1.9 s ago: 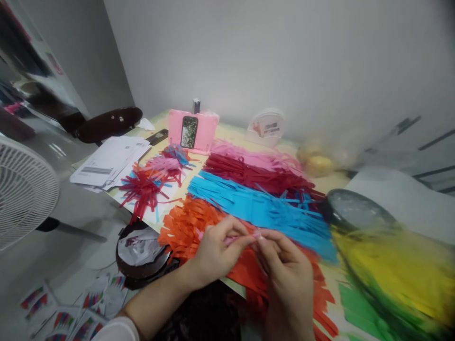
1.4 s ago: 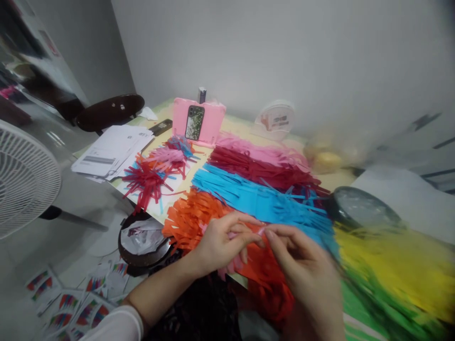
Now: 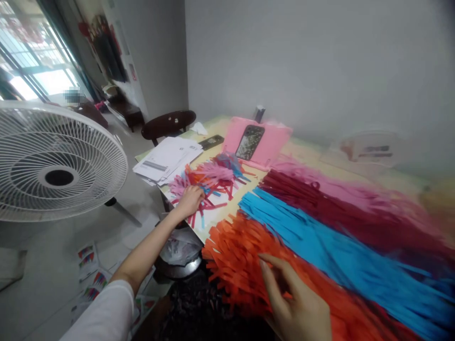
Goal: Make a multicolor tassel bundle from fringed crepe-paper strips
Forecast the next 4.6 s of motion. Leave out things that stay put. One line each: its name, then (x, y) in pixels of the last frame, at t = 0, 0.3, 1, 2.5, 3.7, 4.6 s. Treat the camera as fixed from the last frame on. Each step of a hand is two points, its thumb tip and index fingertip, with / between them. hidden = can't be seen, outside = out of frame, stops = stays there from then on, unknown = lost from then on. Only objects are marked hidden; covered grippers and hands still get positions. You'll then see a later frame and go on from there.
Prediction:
left hand: (203, 198)/(205, 200) (204, 195)/(204, 190) outside (359, 206)/(403, 205) (346, 243)/(326, 235) (366, 265)/(330, 251)
right hand: (262, 264)/(258, 260) (292, 297)/(287, 285) outside outside unknown

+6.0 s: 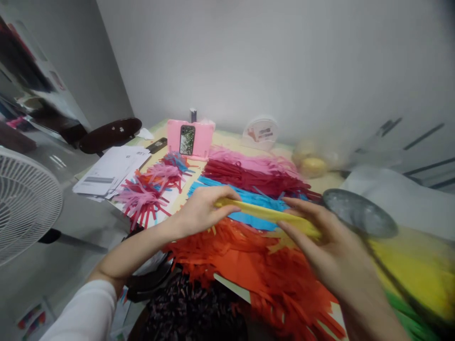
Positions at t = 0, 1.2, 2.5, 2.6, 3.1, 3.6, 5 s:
yellow fringed crepe-paper strip: (262, 212) (260, 220) (272, 240) (272, 241) (267, 236) (275, 199) (248, 184)
left hand: (240, 209)/(241, 202) (241, 217)/(238, 217) (261, 240)/(265, 243) (267, 241)/(261, 249) (248, 221)/(258, 223) (267, 181)/(271, 182) (270, 180)/(265, 183)
right hand: (280, 223)/(281, 209) (280, 228)/(277, 218) (292, 255)/(278, 259) (288, 261)/(273, 260) (253, 219)/(253, 233) (271, 181)/(265, 178) (288, 184)/(288, 184)

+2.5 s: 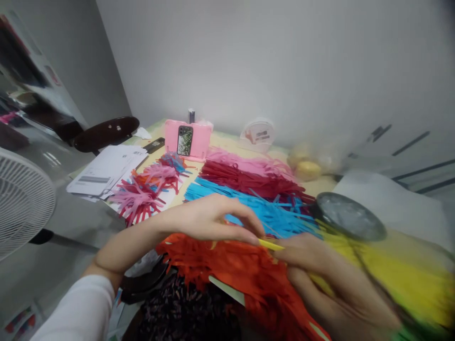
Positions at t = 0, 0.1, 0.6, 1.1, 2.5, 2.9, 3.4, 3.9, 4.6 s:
yellow fringed crepe-paper strip: (267, 244) (267, 245) (264, 239) (280, 195) (253, 182) (228, 200) (217, 217) (209, 225) (211, 219)
left hand: (256, 245)/(260, 248) (262, 246)/(256, 254) (244, 225)/(253, 227) (263, 185)/(267, 186) (266, 184)/(261, 186) (247, 199)/(245, 202) (236, 213)/(235, 216) (235, 219)/(230, 219) (235, 218)/(234, 218)
right hand: (286, 259)/(273, 264) (283, 265)/(268, 265) (249, 223)/(249, 237) (267, 185)/(261, 182) (284, 188)/(283, 187) (248, 200)/(249, 200) (238, 211)/(238, 214) (233, 215)/(233, 218) (246, 214)/(247, 218)

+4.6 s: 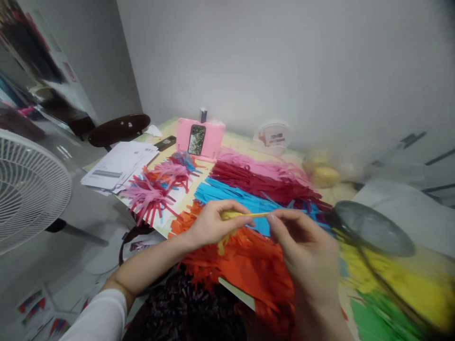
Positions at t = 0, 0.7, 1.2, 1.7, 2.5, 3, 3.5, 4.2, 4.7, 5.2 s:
yellow fringed crepe-paper strip: (231, 219) (154, 155) (160, 169) (163, 168) (170, 166) stops
yellow fringed crepe-paper strip: (405, 284) (405, 284) (405, 284) (405, 284) outside outside outside outside outside outside
left hand: (254, 219)/(251, 219) (173, 155)/(176, 155) (186, 172)/(185, 169) (243, 156)/(237, 156) (408, 293)/(395, 288) (395, 289)/(388, 277) (410, 290)/(393, 278) outside outside (387, 193)/(390, 196)
right hand: (266, 216)/(266, 220) (236, 216)/(234, 215) (272, 234)/(267, 233) unknown

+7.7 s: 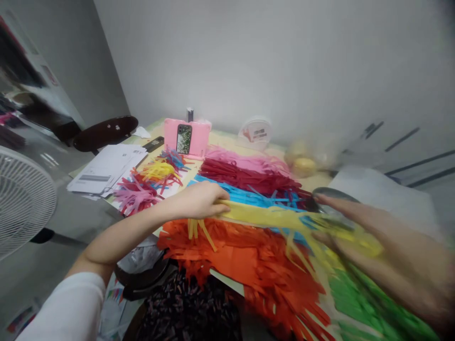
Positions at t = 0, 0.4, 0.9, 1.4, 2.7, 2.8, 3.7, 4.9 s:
yellow fringed crepe-paper strip: (259, 217) (250, 227) (254, 227) (252, 226) (248, 228) (249, 230) (250, 236) (253, 213)
left hand: (228, 209)/(215, 212) (235, 224)/(225, 229) (232, 216)/(235, 223) (239, 220)/(224, 222) (234, 222)/(234, 223) (237, 225)/(232, 226) (234, 231)/(240, 238) (255, 195)/(260, 198)
right hand: (311, 230)/(304, 199) (257, 231)/(265, 242) (277, 241)/(277, 243) (273, 235)/(274, 237) (265, 238)/(263, 237) (265, 239)/(266, 242) (274, 246)/(266, 249) (255, 196)/(253, 193)

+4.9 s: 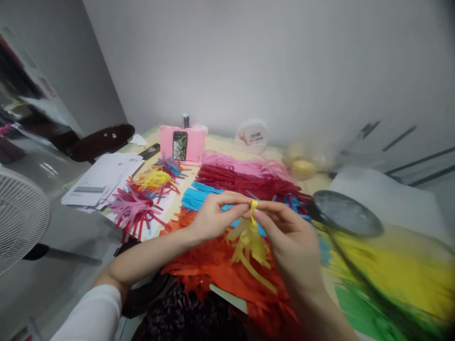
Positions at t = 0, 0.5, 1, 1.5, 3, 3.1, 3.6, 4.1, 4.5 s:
yellow fringed crepe-paper strip: (250, 227) (226, 190) (226, 198) (231, 218) (197, 232) (188, 233) (121, 222) (115, 211) (148, 223)
left hand: (252, 208)/(257, 211) (227, 161)/(227, 165) (245, 177)/(241, 181) (249, 212)/(249, 216) (224, 219)/(223, 220) (206, 216)/(208, 218) (147, 215)/(151, 215) (153, 206)/(156, 200) outside
right hand: (252, 210)/(250, 206) (321, 183)/(322, 183) unknown

